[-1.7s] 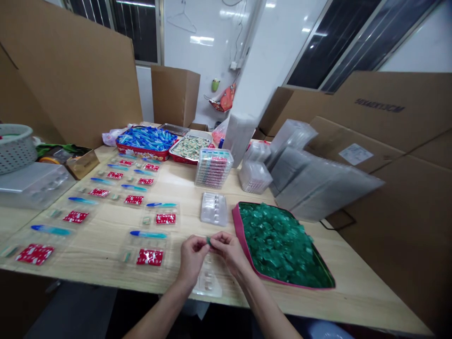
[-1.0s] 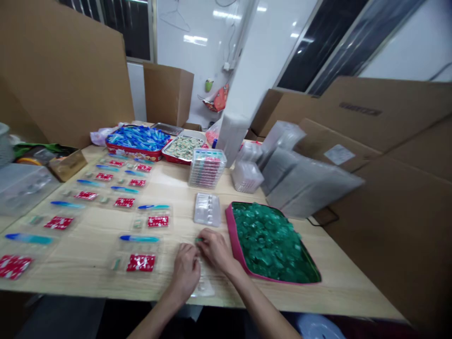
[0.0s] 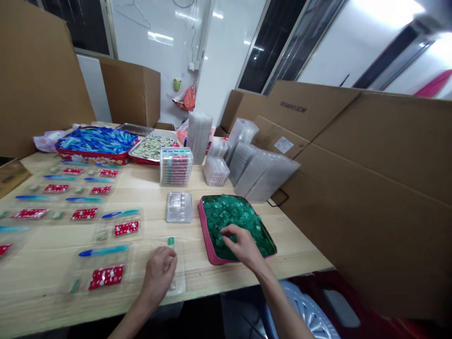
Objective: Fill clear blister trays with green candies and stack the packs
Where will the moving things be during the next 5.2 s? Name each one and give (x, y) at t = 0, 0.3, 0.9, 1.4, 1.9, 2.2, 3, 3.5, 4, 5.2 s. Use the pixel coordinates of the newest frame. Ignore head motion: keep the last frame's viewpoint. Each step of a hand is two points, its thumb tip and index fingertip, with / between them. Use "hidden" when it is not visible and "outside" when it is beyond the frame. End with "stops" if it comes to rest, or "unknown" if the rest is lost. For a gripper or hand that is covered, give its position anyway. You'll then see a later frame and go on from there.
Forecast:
bunch of green candies: hidden (205, 241) (208, 238) (200, 240) (198, 246) (198, 245) (196, 250) (183, 249) (182, 249) (185, 261)
left hand: (177, 256)/(178, 259) (207, 233)/(206, 233) (207, 230)/(207, 231) (210, 240)/(205, 235) (204, 239)/(204, 238) (206, 237)/(203, 241) (203, 240)/(198, 247) (199, 244)/(192, 247) (199, 248)/(197, 249) (202, 258)/(196, 261)
right hand: (224, 238)/(219, 236) (209, 236)/(203, 236) (215, 232)/(217, 234) (217, 230)/(218, 232) (205, 241)/(200, 239) (207, 234)/(208, 238) (204, 246)/(201, 257) (203, 239)/(200, 241) (201, 250)/(196, 253) (231, 212)/(227, 215)

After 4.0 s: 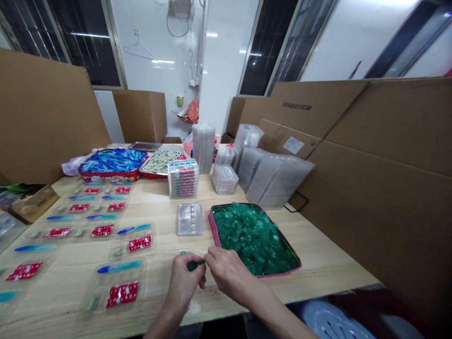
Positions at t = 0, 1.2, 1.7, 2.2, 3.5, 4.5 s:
bunch of green candies: (192, 266) (196, 278) (191, 271) (187, 265) (180, 292) (166, 289)
left hand: (209, 264)/(208, 265) (213, 275)/(208, 279) unknown
right hand: (212, 267)/(207, 270) (240, 223)/(236, 227) (250, 211)/(248, 220) (215, 170)/(211, 170) (190, 289)/(188, 282) (180, 268)/(179, 277)

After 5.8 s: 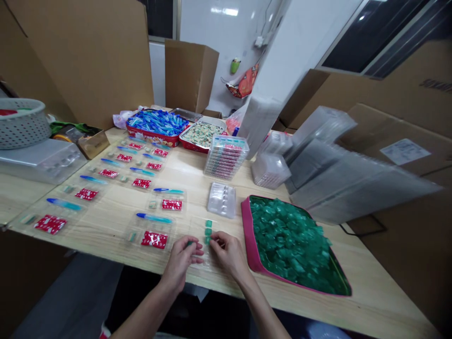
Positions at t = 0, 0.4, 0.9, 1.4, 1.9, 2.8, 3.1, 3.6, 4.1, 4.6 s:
bunch of green candies: (191, 245) (192, 245) (205, 251) (205, 246) (211, 240) stops
green square candy: hidden hidden hidden hidden hidden (283, 248) (259, 256) (227, 256) (224, 260) (221, 261)
left hand: (200, 241)/(198, 242) (190, 230)/(197, 239) (193, 232)/(202, 237) (192, 232)/(196, 236) (200, 238)/(199, 239) (212, 243)/(208, 245) (260, 257)/(252, 244) (227, 251)/(224, 249) (227, 265)/(226, 254) (221, 259)/(218, 254)
right hand: (211, 240)/(208, 239) (208, 245)/(203, 242) (211, 255)/(206, 253) (211, 252)/(208, 257) (236, 250)/(230, 250) (287, 251)/(279, 247) (271, 265)/(264, 260) (226, 260)/(231, 259) (224, 265)/(227, 259) (221, 266)/(228, 264)

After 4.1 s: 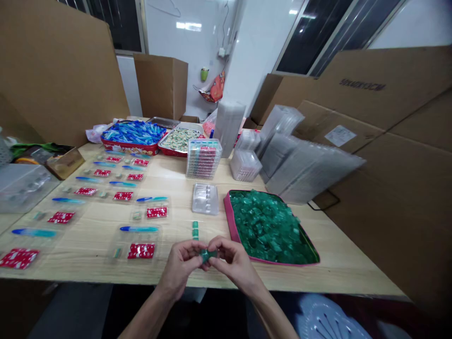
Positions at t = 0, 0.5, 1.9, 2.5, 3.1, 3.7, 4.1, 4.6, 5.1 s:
clear blister tray: (194, 241) (194, 241) (194, 241) (194, 241) (196, 269) (160, 248) (137, 236) (136, 238) (136, 239)
green square candy: (195, 224) (195, 224) (195, 224) (195, 224) (209, 250) (186, 241) (154, 232) (154, 237) (155, 237)
bunch of green candies: (195, 235) (195, 235) (195, 235) (195, 235) (197, 266) (162, 245) (135, 234) (136, 236) (137, 237)
green square candy: (207, 255) (205, 257) (198, 255) (197, 261) (171, 255) (145, 250) (125, 234) (118, 239) (119, 238)
left hand: (209, 258)/(209, 249) (205, 254)/(202, 251) (203, 254)/(197, 253) (189, 256)/(188, 255) (186, 301)/(196, 281) (136, 258)/(138, 244) (116, 230)/(112, 239) (148, 249)/(149, 227) (191, 250)/(190, 229)
right hand: (208, 259)/(210, 253) (206, 261)/(212, 258) (212, 255)/(209, 249) (201, 262)/(196, 261) (198, 287)/(192, 288) (183, 247)/(182, 239) (153, 226)/(160, 236) (181, 219)/(180, 220) (205, 210)/(201, 211)

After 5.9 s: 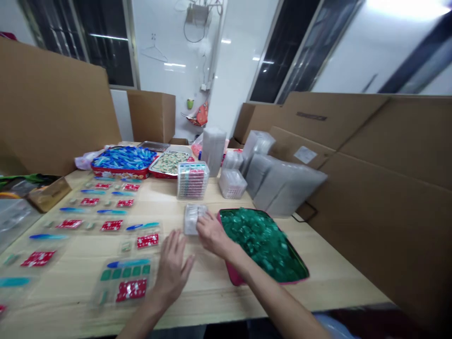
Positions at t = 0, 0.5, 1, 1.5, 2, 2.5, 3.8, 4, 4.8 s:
clear blister tray: (196, 219) (209, 289) (198, 294) (197, 298) stops
green square candy: hidden hidden hidden (207, 270) (207, 264) (195, 266) stops
green square candy: hidden hidden hidden hidden hidden hidden (217, 271) (200, 284) (202, 296)
left hand: (189, 254)/(187, 238) (202, 290)/(206, 276) (204, 298)/(204, 281) (213, 278)/(214, 280) (208, 298)/(208, 302) (194, 302)/(205, 305) (200, 290)/(203, 287) (198, 280)/(201, 283) (203, 293)/(197, 296)
right hand: (201, 233)/(197, 234) (224, 276)/(224, 281) (242, 251)/(241, 245) (210, 271)/(210, 264) (211, 265)/(212, 258) (201, 265)/(196, 268) (221, 268)/(219, 269) (202, 279)/(201, 280) (203, 299)/(205, 296)

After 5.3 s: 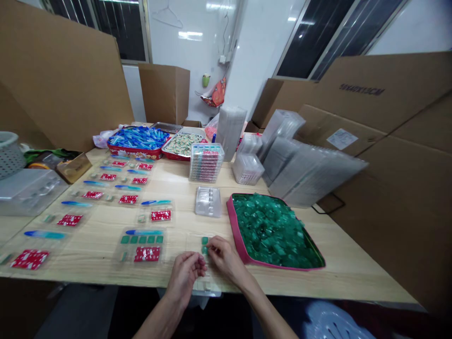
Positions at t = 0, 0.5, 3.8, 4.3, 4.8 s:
right hand: (212, 249)/(206, 250) (240, 243)/(232, 242) (290, 160)/(288, 155) (266, 215)/(263, 214) unknown

